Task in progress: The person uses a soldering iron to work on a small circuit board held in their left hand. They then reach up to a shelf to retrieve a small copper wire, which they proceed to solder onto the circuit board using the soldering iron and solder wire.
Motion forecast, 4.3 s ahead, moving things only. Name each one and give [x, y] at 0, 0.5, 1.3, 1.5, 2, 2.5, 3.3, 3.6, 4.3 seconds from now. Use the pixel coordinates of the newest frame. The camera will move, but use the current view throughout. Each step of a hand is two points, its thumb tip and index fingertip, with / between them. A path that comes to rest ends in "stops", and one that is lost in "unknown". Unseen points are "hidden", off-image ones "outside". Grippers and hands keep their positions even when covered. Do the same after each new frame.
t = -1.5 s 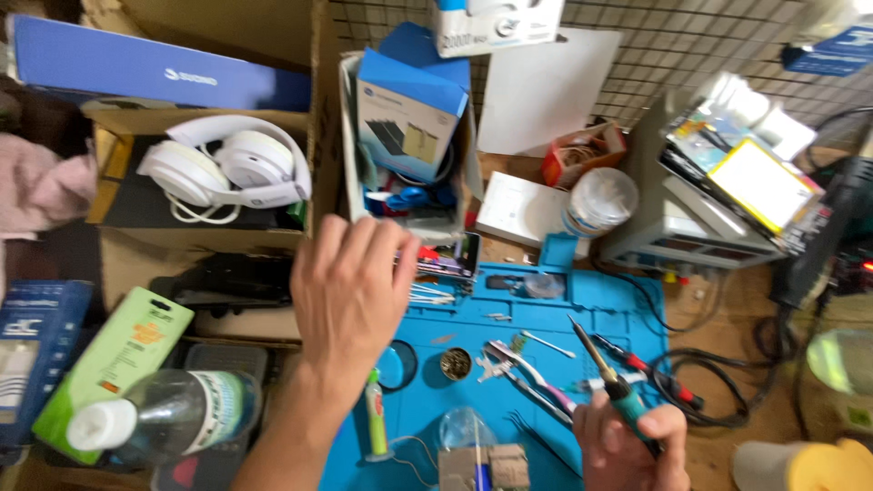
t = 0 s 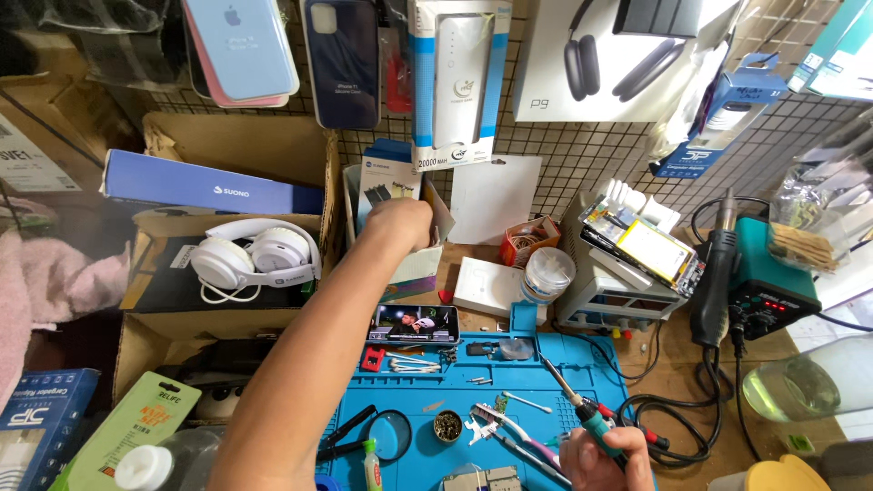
soldering iron with teal grip: [595, 423] [603, 429] [600, 428] [599, 430] [600, 426] [600, 428] [607, 448] [625, 450] outside
small spool of copper wick: hidden hidden hidden hidden hidden hidden [483, 249] [478, 342] outside
left hand: [414, 239]/[411, 240] [421, 241]/[417, 243] [431, 235]/[423, 244] [447, 233]/[427, 236] [465, 249]/[436, 256] [448, 253]/[438, 234] [492, 254]/[492, 239] [488, 342]/[471, 318] outside
right hand: [636, 453]/[609, 437] [639, 460]/[614, 442] [640, 458]/[614, 440] [640, 459]/[615, 442] [636, 457]/[613, 440] [636, 459]/[613, 442] outside/[623, 471] outside/[630, 487] outside

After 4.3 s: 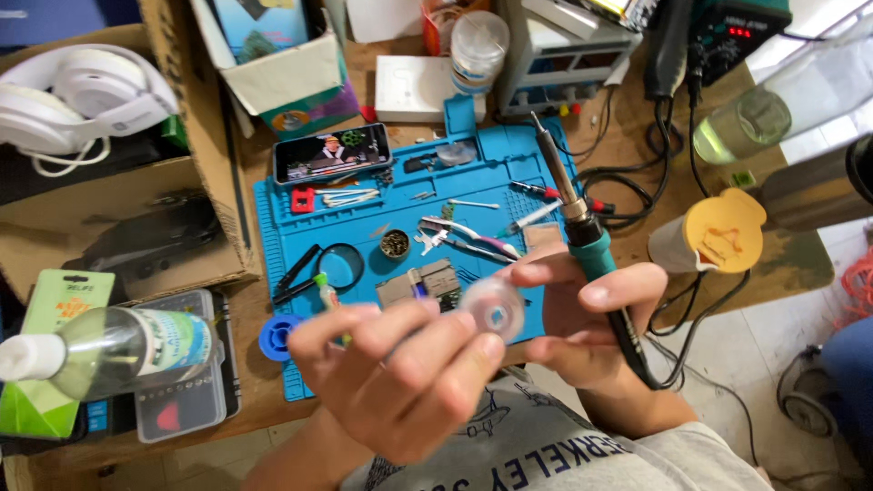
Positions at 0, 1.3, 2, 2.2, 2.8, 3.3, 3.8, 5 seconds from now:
soldering iron with teal grip: [593, 254] [570, 306] [571, 279] [559, 280] [566, 280] [555, 290] [558, 284] [566, 268]
small spool of copper wick: [491, 311] [524, 370] [532, 344] [532, 346] [535, 339] [517, 342] [522, 336] [507, 337]
left hand: [496, 334]/[490, 334] [501, 369]/[516, 361] [521, 361]/[525, 336] [515, 352]/[525, 342] [512, 342]/[525, 339] [502, 351]/[497, 350] [508, 353]/[498, 350] [520, 356]/[515, 329]
right hand: [537, 355]/[594, 302] [545, 376]/[580, 340] [550, 335]/[584, 310] [553, 343]/[578, 312] [562, 339]/[582, 309] [531, 346]/[565, 321] [534, 334]/[568, 314] [536, 317]/[568, 297]

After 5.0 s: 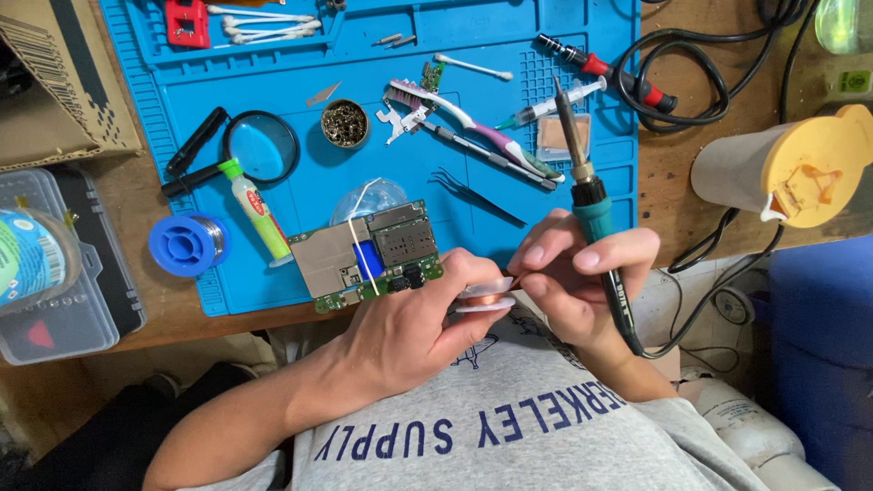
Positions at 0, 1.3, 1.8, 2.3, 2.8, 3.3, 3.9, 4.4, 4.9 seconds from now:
soldering iron with teal grip: [593, 218] [571, 254] [562, 256] [570, 249] [565, 241] [561, 246] [595, 273] [712, 317] [582, 333]
small spool of copper wick: [484, 296] [455, 361] [435, 358] [440, 348] [402, 338] [402, 357] [385, 380] [224, 407] [215, 391]
left hand: [496, 317]/[496, 277] [476, 371]/[445, 340] [467, 378]/[438, 338] [468, 319]/[471, 309] [427, 325]/[447, 331] [428, 350]/[444, 348] [443, 378]/[448, 356] [230, 324]/[244, 329] [237, 304]/[242, 320]
right hand: [530, 279]/[585, 267] [507, 321]/[575, 298] [496, 320]/[567, 300] [505, 315]/[575, 297] [509, 314]/[568, 292] [513, 323]/[569, 295] [570, 366]/[598, 328] [718, 391]/[687, 323] [625, 395]/[616, 335]

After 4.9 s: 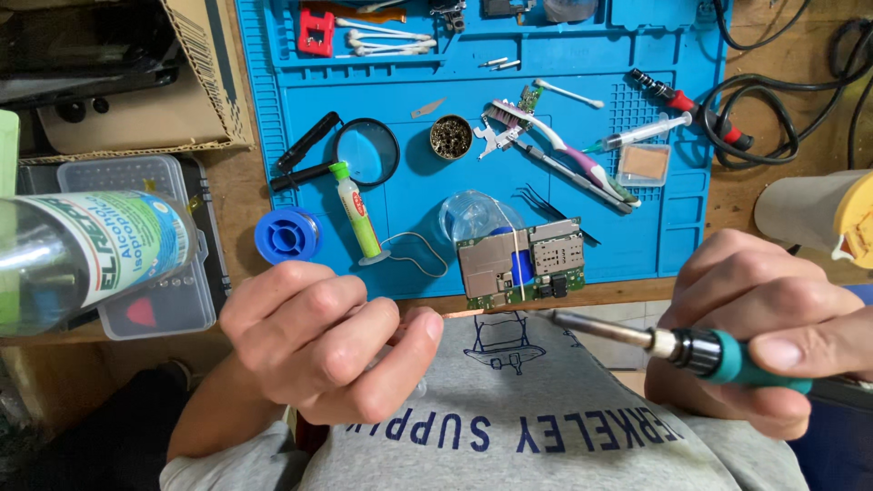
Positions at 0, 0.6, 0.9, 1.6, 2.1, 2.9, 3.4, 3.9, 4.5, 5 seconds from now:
soldering iron with teal grip: [726, 357] [675, 345] [668, 340] [660, 342] [660, 344] [657, 345] [659, 345] [657, 347] [676, 345] [664, 346]
small spool of copper wick: [409, 382] [401, 364] hidden hidden hidden [415, 376] [419, 370] [423, 367] [418, 381] [416, 370]
left hand: [424, 305]/[429, 320] [426, 300]/[435, 313] [426, 306]/[435, 313] [426, 309]/[435, 320] [430, 304]/[435, 321] [434, 310]/[435, 321] [451, 297]/[445, 314] [447, 292]/[453, 310] [453, 300]/[450, 317] [452, 297]/[445, 310]
right hand: [796, 416]/[748, 362] [729, 380]/[719, 336] [720, 380]/[716, 331] [712, 389]/[716, 327] [711, 394]/[719, 335] [698, 402]/[708, 334] [696, 401]/[710, 335] [690, 403]/[704, 335] [724, 384]/[715, 348] [706, 401]/[703, 340]

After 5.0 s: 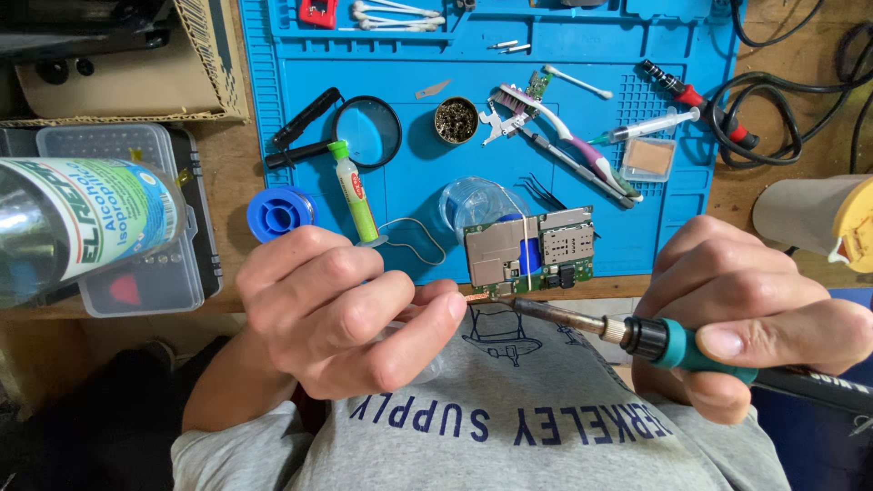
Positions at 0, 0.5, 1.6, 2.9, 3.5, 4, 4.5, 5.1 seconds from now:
small spool of copper wick: [420, 360] [422, 358] [424, 363] [422, 362] [420, 363] [424, 361] [421, 367] [410, 378]
left hand: [460, 285]/[453, 299] [462, 284]/[455, 300] [451, 286]/[459, 299] [448, 285]/[461, 297] [442, 280]/[459, 294] [450, 277]/[459, 295] [456, 284]/[453, 306] [432, 302]/[447, 324]
right hand: [715, 400]/[714, 338] [704, 398]/[721, 334] [701, 405]/[703, 340] [704, 401]/[695, 342] [703, 403]/[720, 337] [695, 402]/[719, 335] [718, 396]/[722, 341] [713, 392]/[711, 344]

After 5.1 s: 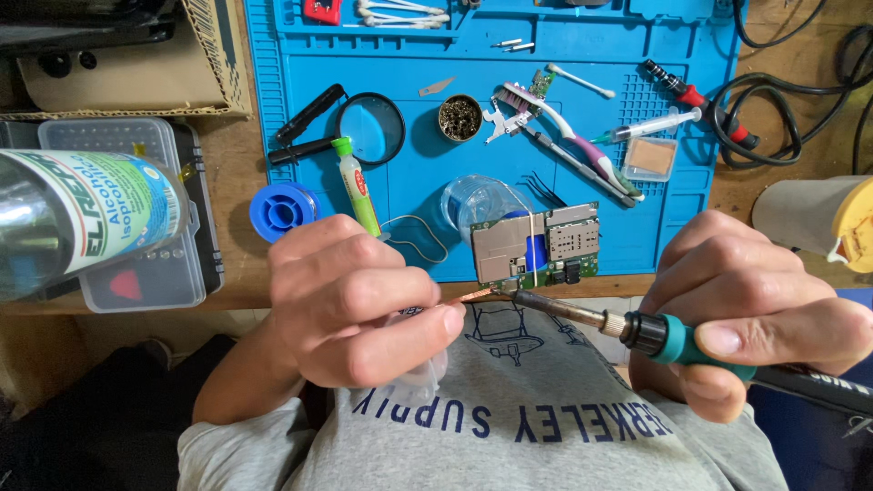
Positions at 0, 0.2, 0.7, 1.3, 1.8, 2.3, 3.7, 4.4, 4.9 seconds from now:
soldering iron with teal grip: [671, 338] [673, 339] [687, 345] [690, 342] [670, 340] stops
left hand: [436, 296]/[451, 318] [456, 297]/[448, 321] [460, 300]/[453, 326] [447, 314]/[452, 340] [446, 318]/[455, 345] [448, 320]/[457, 344] [452, 302]/[458, 334] stops
right hand: [715, 385]/[713, 339] [721, 386]/[721, 340] [729, 371]/[735, 346] [740, 377]/[742, 345] [714, 376]/[724, 334] [721, 378]/[717, 336] [720, 387]/[725, 337] [721, 389]/[725, 340] [716, 399]/[725, 337]

